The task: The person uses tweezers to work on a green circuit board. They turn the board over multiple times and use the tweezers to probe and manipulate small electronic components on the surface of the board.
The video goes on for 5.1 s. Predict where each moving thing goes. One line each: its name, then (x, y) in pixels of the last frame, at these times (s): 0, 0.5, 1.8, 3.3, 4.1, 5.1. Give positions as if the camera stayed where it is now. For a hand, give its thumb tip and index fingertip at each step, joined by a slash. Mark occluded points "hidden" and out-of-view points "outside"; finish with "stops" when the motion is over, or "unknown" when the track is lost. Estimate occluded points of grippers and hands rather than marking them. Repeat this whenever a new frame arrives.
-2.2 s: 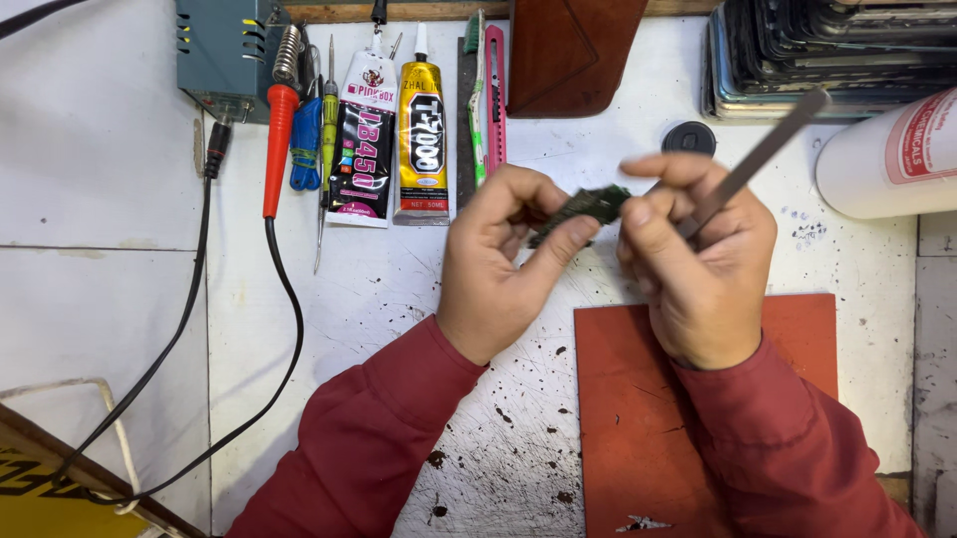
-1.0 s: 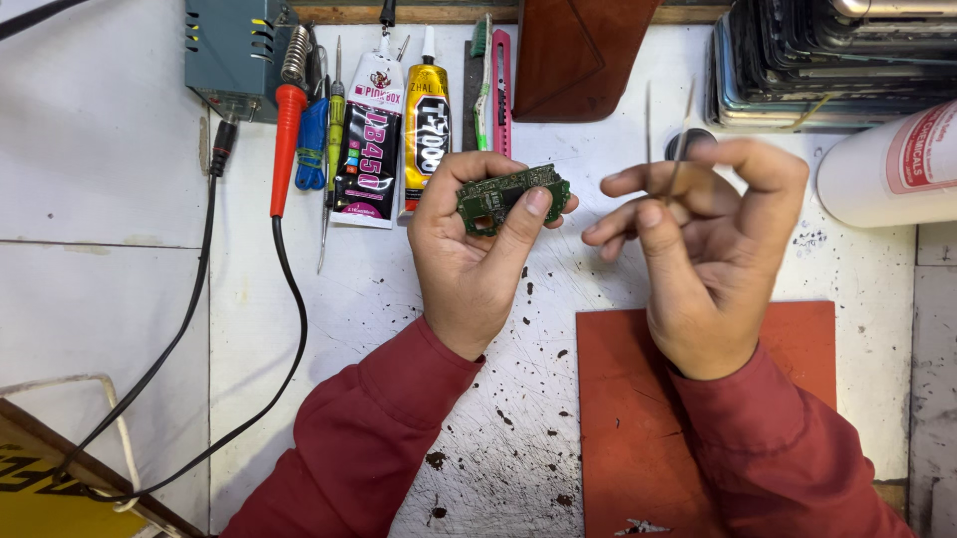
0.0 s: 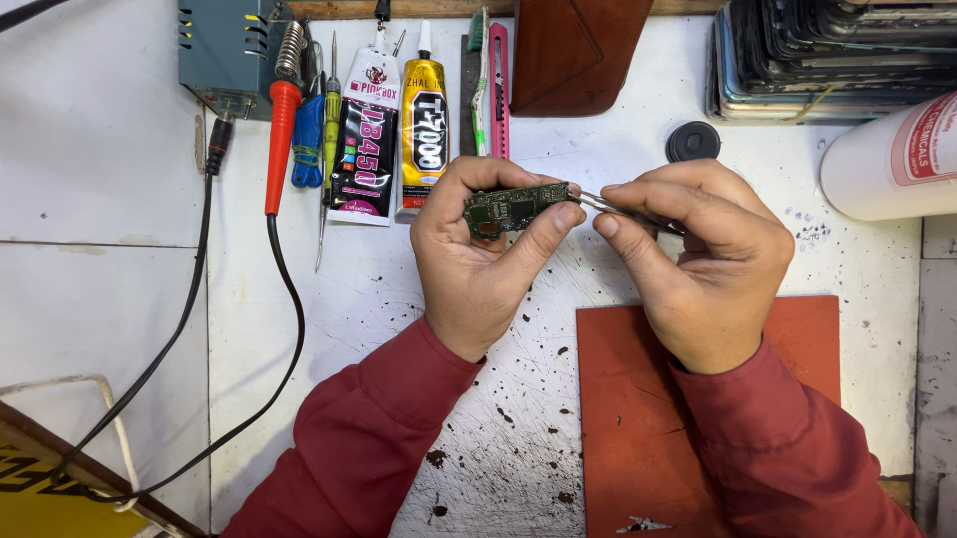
metal tweezers: (661, 224) (663, 228) (663, 230) (655, 243) (662, 243) (656, 251)
left hand: (562, 210)/(529, 188) (568, 219)/(536, 193) (572, 224)/(559, 204) (572, 227)/(562, 194) (581, 226)/(574, 203) (579, 228)/(572, 209)

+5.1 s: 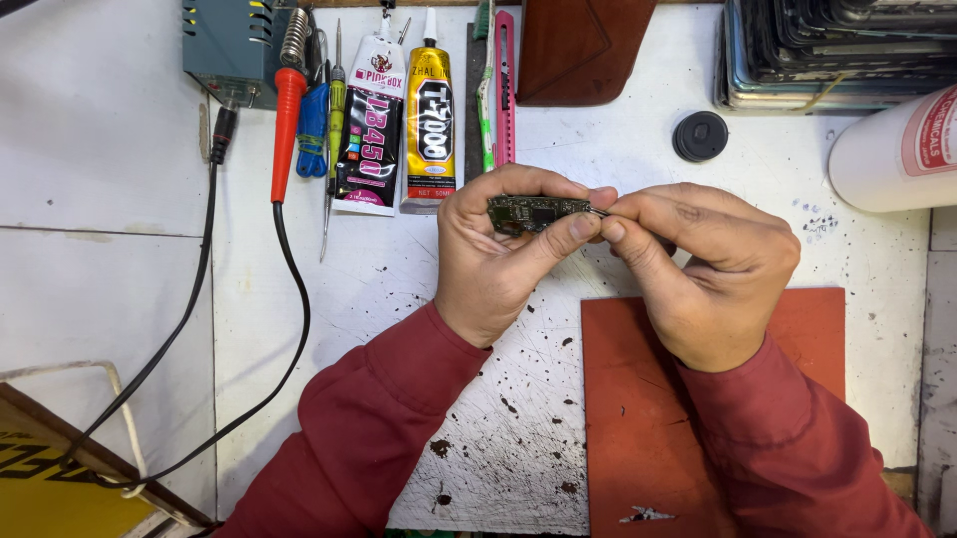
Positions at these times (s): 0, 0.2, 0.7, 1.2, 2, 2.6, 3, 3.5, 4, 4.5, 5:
metal tweezers: (665, 244) (664, 245) (667, 250) (666, 250) (671, 248) (680, 234) (678, 232) (661, 231) (601, 213) stops
left hand: (587, 220)/(580, 200) (587, 221)/(579, 198) (587, 221)/(584, 198) (589, 220)/(585, 204) (590, 213)/(583, 182) (564, 193)/(574, 157) (572, 198)/(580, 174) (569, 200)/(575, 177) (561, 198)/(558, 168) (558, 199)/(557, 172) (558, 197)/(553, 163)

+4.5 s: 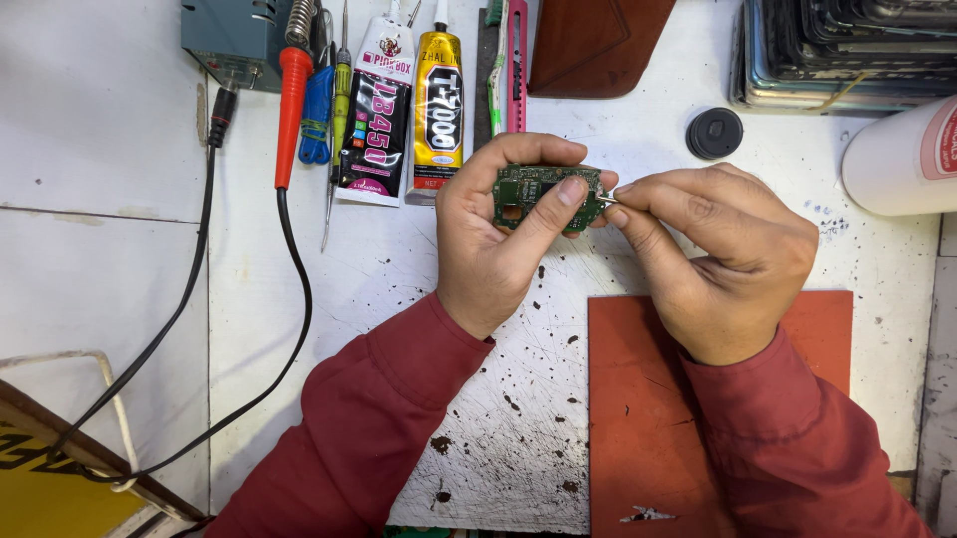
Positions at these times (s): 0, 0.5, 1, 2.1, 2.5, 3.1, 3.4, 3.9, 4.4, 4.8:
green circuit board: (543, 193) (542, 191) (551, 201) (551, 201) (552, 199) (550, 202) (549, 205) (549, 210) (549, 212) (549, 219)
metal tweezers: (612, 200) (613, 205) (622, 199) (694, 205) (708, 204) (688, 220) (683, 222) (678, 222) (676, 228) (674, 229)
left hand: (572, 184)/(571, 155) (572, 182)/(568, 146) (581, 187)/(601, 178) (594, 192)/(604, 172) (593, 190)/(605, 174) (596, 195)/(603, 174) (599, 193)/(604, 175) (599, 199)/(605, 184) (598, 197)/(602, 190) (600, 198)/(596, 195)
right hand: (619, 203)/(625, 194) (617, 206)/(627, 197) (623, 201)/(637, 199) (649, 178)/(650, 151) (663, 166)/(657, 141) (627, 192)/(635, 164) (623, 200)/(631, 180) stops

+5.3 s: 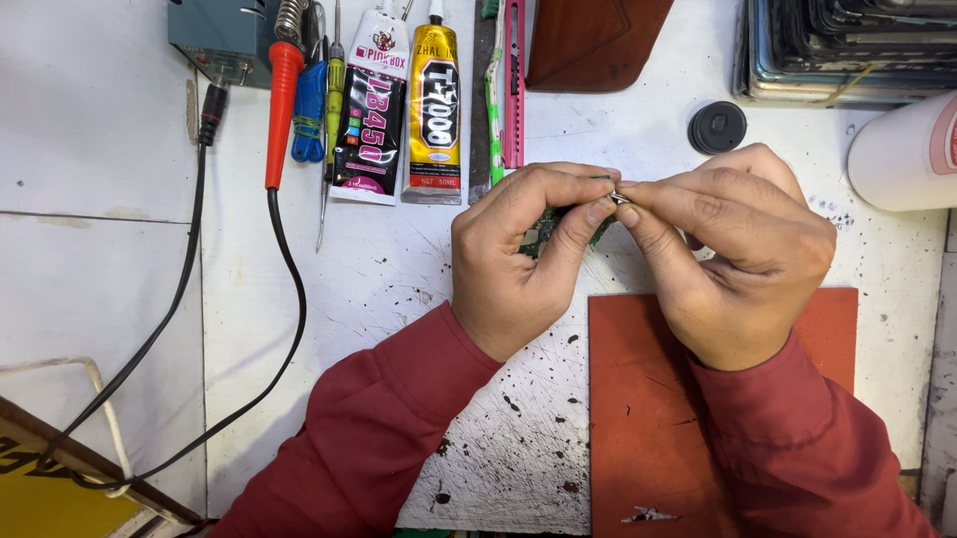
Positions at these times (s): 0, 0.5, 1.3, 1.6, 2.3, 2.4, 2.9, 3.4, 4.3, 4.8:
green circuit board: (550, 223) (551, 219) (568, 198) (565, 205) (558, 222) (555, 220) (550, 218) (555, 216) (533, 228) (583, 176)
metal tweezers: (625, 202) (630, 198) (702, 215) (702, 216) (637, 202) (636, 202) (623, 205) (661, 202) (816, 172) (749, 213)
left hand: (602, 201)/(597, 198) (608, 201)/(605, 190) (608, 206)/(610, 161) unknown
right hand: (621, 202)/(629, 180) (622, 199)/(637, 186) (646, 182)/(661, 171) (646, 181)/(658, 171) (629, 201)/(644, 182) (627, 201)/(640, 187) (621, 209)/(636, 190) (642, 199)/(657, 180) (774, 108)/(778, 132) (677, 151)/(690, 135)

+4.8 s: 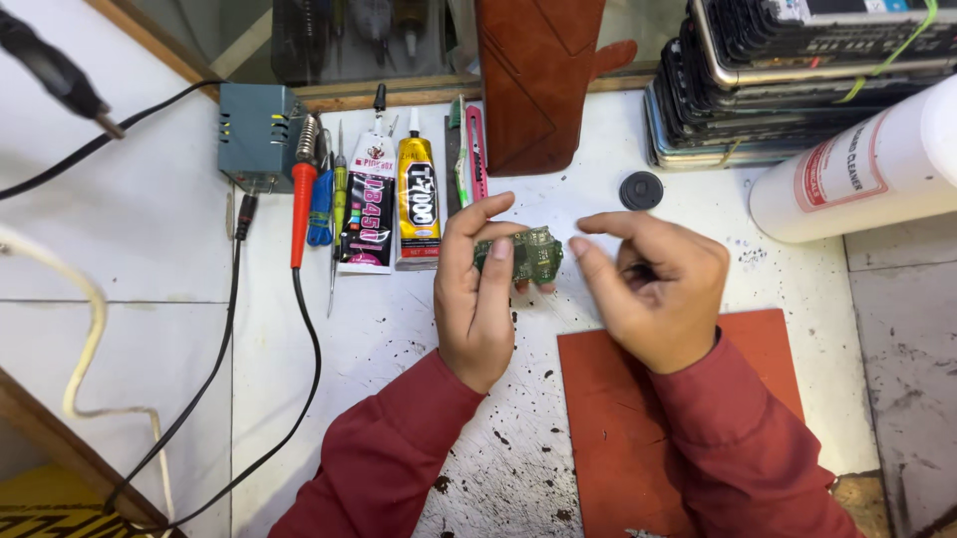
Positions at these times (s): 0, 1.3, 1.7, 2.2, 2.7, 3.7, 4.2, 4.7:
green circuit board: (525, 256) (547, 250) (564, 245) (563, 243) (527, 259) (542, 301) (533, 282) (502, 237)
metal tweezers: (643, 271) (633, 262) (633, 264) (630, 263) (607, 225) (573, 240) (678, 236) (793, 231)
left hand: (501, 243)/(508, 203) (528, 249)/(516, 219) (503, 243)/(497, 236) (507, 249)/(506, 213) (511, 245)/(524, 214) (531, 281)/(558, 229) (530, 256)/(540, 234) (495, 194)/(481, 202)
right hand: (586, 233)/(593, 221) (584, 243)/(596, 205) (581, 245)/(588, 212) (579, 241)/(589, 214) (606, 225)/(598, 196) (569, 238)/(566, 217) (600, 220)/(598, 203) (618, 228)/(636, 210)

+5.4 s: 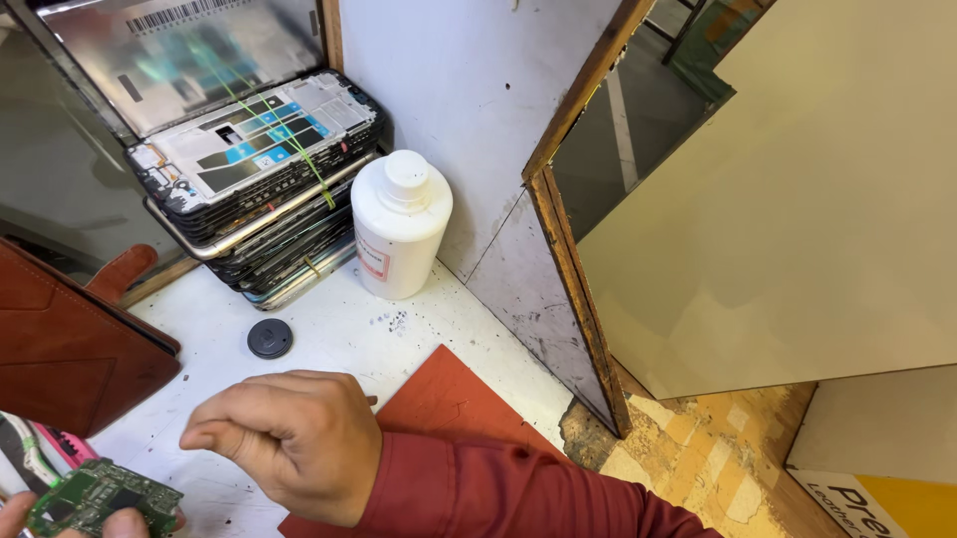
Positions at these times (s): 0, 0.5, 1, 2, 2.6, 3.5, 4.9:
green circuit board: (105, 501) (87, 508) outside outside outside outside outside
metal tweezers: (368, 400) (285, 435) (203, 470) (231, 511) (231, 512) (233, 501) outside
left hand: (107, 488)/(54, 495) (90, 491)/(48, 494) (65, 507)/(25, 508) outside outside outside outside
right hand: (190, 442)/(200, 438) (233, 426)/(194, 429) (184, 512)/(161, 501) (209, 470)/(165, 453) (179, 534)/(164, 481) (188, 503)/(175, 463) outside

